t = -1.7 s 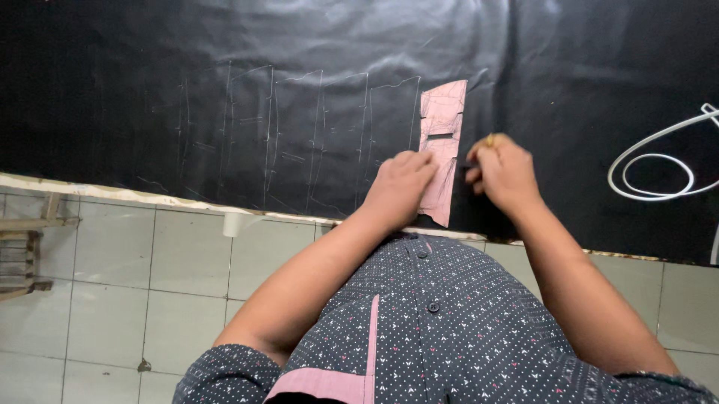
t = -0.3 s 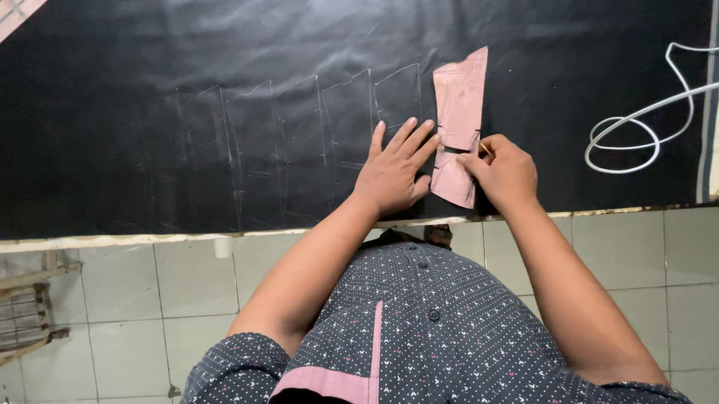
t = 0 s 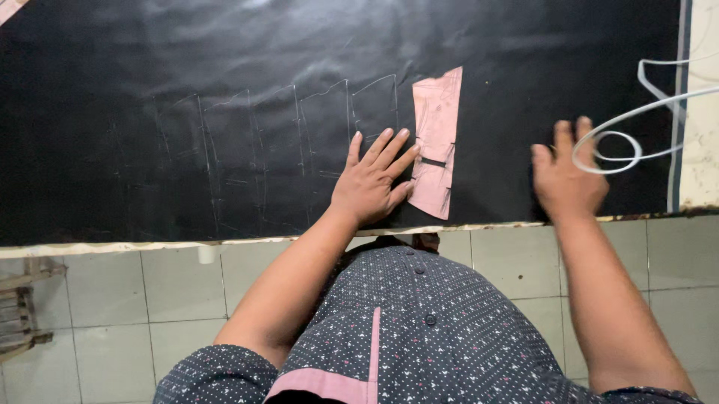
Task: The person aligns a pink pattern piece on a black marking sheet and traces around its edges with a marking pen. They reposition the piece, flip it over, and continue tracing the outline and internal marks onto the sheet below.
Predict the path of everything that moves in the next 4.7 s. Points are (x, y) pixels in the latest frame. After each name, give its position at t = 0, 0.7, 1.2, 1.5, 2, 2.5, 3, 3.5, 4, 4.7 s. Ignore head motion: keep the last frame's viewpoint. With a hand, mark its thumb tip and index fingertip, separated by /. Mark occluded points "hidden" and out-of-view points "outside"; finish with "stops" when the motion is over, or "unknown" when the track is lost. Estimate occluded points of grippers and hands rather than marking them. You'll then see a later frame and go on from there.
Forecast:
thin gold marking pen: (487, 163) (574, 157) (464, 179) (467, 179) (468, 179) (469, 180) (470, 179) (471, 179) (473, 177) hidden
right hand: (533, 149)/(560, 123) (552, 154)/(572, 132) (449, 188)/(448, 159) (448, 193)/(447, 159) (448, 192)/(448, 157) (449, 193)/(450, 158) (450, 193)/(450, 157) stops

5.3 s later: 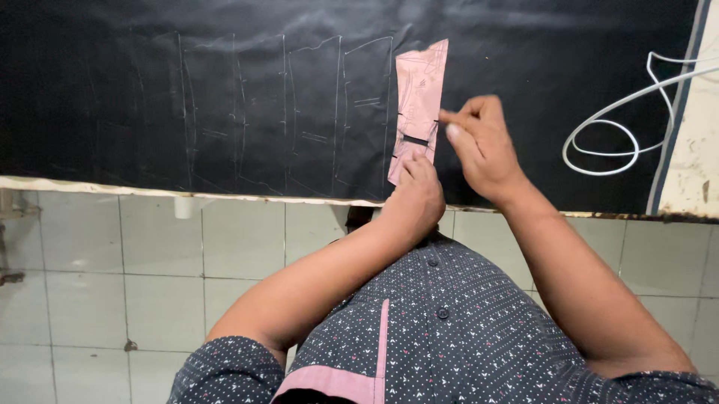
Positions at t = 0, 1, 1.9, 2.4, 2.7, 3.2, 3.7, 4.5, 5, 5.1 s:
pink paper pattern piece: (418, 119) (422, 109) (436, 117) (438, 113) (439, 114) (437, 116) (434, 115) (431, 112) stops
thin gold marking pen: hidden hidden (416, 97) (421, 19) (427, 18) (482, 18) (466, 106) (455, 171) (452, 176) (452, 194)
left hand: (427, 186)/(421, 157) (433, 197)/(433, 175) (434, 166)/(442, 132) (437, 154)/(441, 106) (435, 158)/(441, 111) (425, 165)/(439, 114) (421, 165)/(438, 115) (418, 163)/(435, 112) (409, 177)/(431, 111) (411, 179)/(432, 112)
right hand: (451, 134)/(442, 122) (395, 147)/(398, 141) (415, 97)/(419, 95) (414, 25)/(422, 25) (426, 21)/(433, 19) (485, 9)/(489, 11) (467, 100)/(470, 98) (457, 174)/(459, 168) (455, 186)/(456, 181) (452, 199)/(454, 193)

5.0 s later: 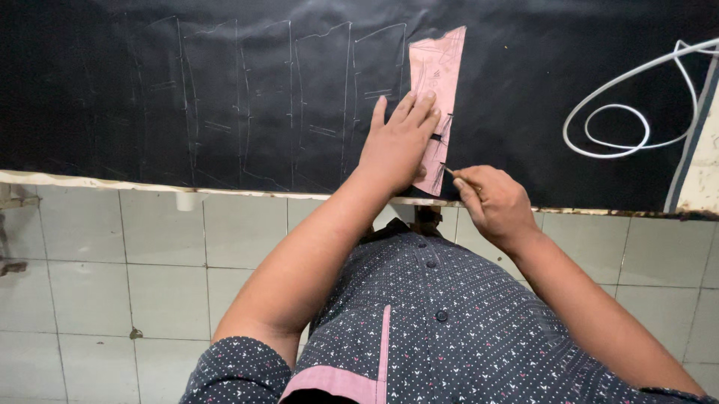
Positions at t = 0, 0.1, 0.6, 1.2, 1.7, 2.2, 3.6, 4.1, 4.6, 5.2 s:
pink paper pattern piece: (431, 110) (432, 111) (432, 112) (438, 105) (433, 107) (435, 110) (446, 91) (443, 142) (456, 114) (452, 114)
thin gold marking pen: (455, 174) (455, 190) (451, 205) (431, 177) (442, 131) (455, 137) (472, 148) (478, 151) (484, 153) (481, 159)
left hand: (414, 173)/(436, 112) (416, 175)/(437, 112) (412, 162)/(431, 121) (408, 145)/(431, 115) (400, 152)/(424, 111) (403, 158)/(427, 111) (410, 128)/(416, 116) (405, 133)/(422, 129) (420, 164)/(435, 118) (420, 165)/(434, 123)
right hand: (458, 183)/(459, 178) (455, 195)/(456, 189) (447, 211)/(448, 203) (431, 177)/(429, 168) (439, 131)/(438, 128) (450, 139)/(452, 137) (466, 151)/(447, 156) (484, 150)/(466, 159) (466, 160)/(473, 148) (469, 162)/(471, 146)

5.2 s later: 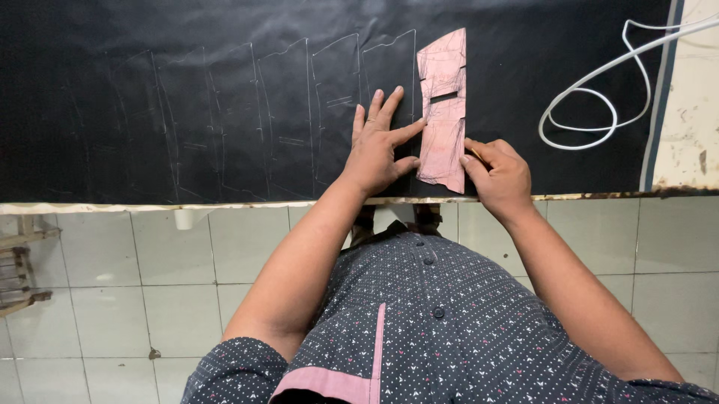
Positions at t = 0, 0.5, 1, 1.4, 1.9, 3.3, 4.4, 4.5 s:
thin gold marking pen: (476, 155) (474, 157) (474, 157) (473, 156) (473, 157) hidden (438, 85) (441, 71)
left hand: (416, 166)/(425, 123) (415, 166)/(424, 123) (416, 165)/(427, 123) (416, 165)/(426, 122) (415, 165)/(425, 122) (450, 210)/(457, 194) (456, 158)/(466, 126) (455, 155)/(464, 119)
right hand: (465, 159)/(466, 142) (463, 159)/(465, 141) (463, 159)/(465, 143) (464, 158)/(465, 142) (462, 159)/(463, 143) (411, 155)/(413, 154) (432, 92)/(439, 92) (432, 81)/(440, 80)

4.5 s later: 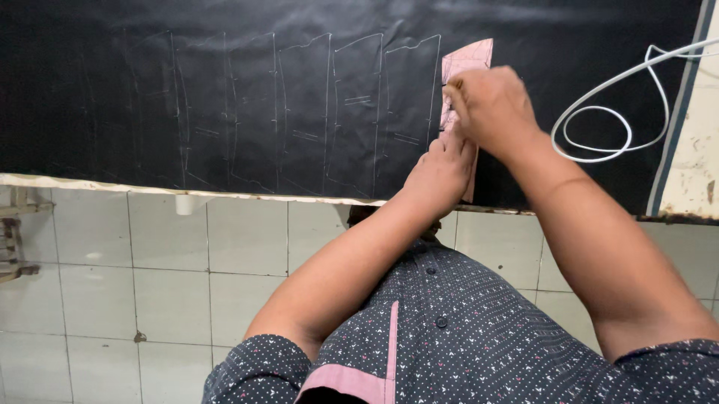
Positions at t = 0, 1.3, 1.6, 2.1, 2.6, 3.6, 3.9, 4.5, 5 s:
thin gold marking pen: (455, 84) (514, 34) (506, 71) (498, 94) (494, 134) (481, 214) (468, 210) (446, 203) (440, 198)
left hand: (462, 167)/(473, 132) (464, 163)/(469, 132) (462, 163)/(468, 133) (454, 164)/(465, 130) (449, 161)/(463, 128) (437, 162)/(459, 134) (436, 166)/(461, 133) (430, 166)/(461, 134) (428, 168)/(453, 135)
right hand: (446, 93)/(454, 93) (515, 29)/(519, 32) (506, 61)/(507, 71) (500, 93)/(500, 94) (495, 133)/(495, 131) (480, 218)/(482, 213) (461, 212)/(463, 206) (438, 208)/(441, 200) (440, 210)/(439, 201)

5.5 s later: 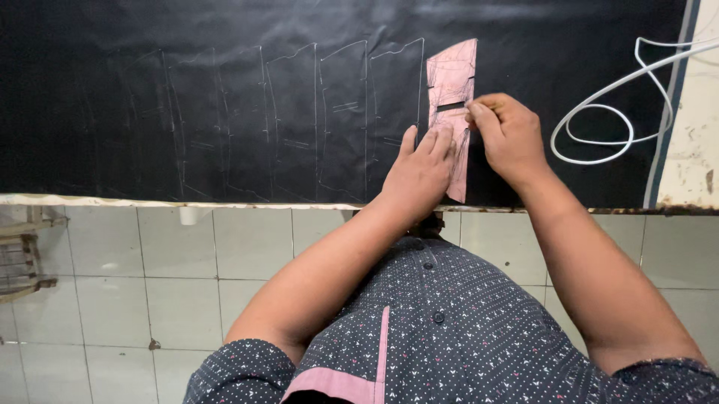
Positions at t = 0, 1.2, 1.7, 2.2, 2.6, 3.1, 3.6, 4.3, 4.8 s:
pink paper pattern piece: (449, 121) (449, 125) (431, 127) (453, 133) (489, 125) (481, 124) stops
thin gold marking pen: (477, 107) (484, 108) (480, 168) (498, 144) (530, 155) (525, 157) stops
left hand: (443, 170)/(450, 143) (435, 169)/(445, 147) (427, 143)/(412, 123) (432, 129)/(445, 113) (456, 168)/(461, 116) (450, 169)/(462, 117) (447, 171)/(459, 118) unknown
right hand: (477, 106)/(473, 109) (485, 108)/(485, 109) (479, 148)/(461, 150) (483, 151)/(474, 155) (504, 158)/(507, 154) (506, 162)/(499, 147) stops

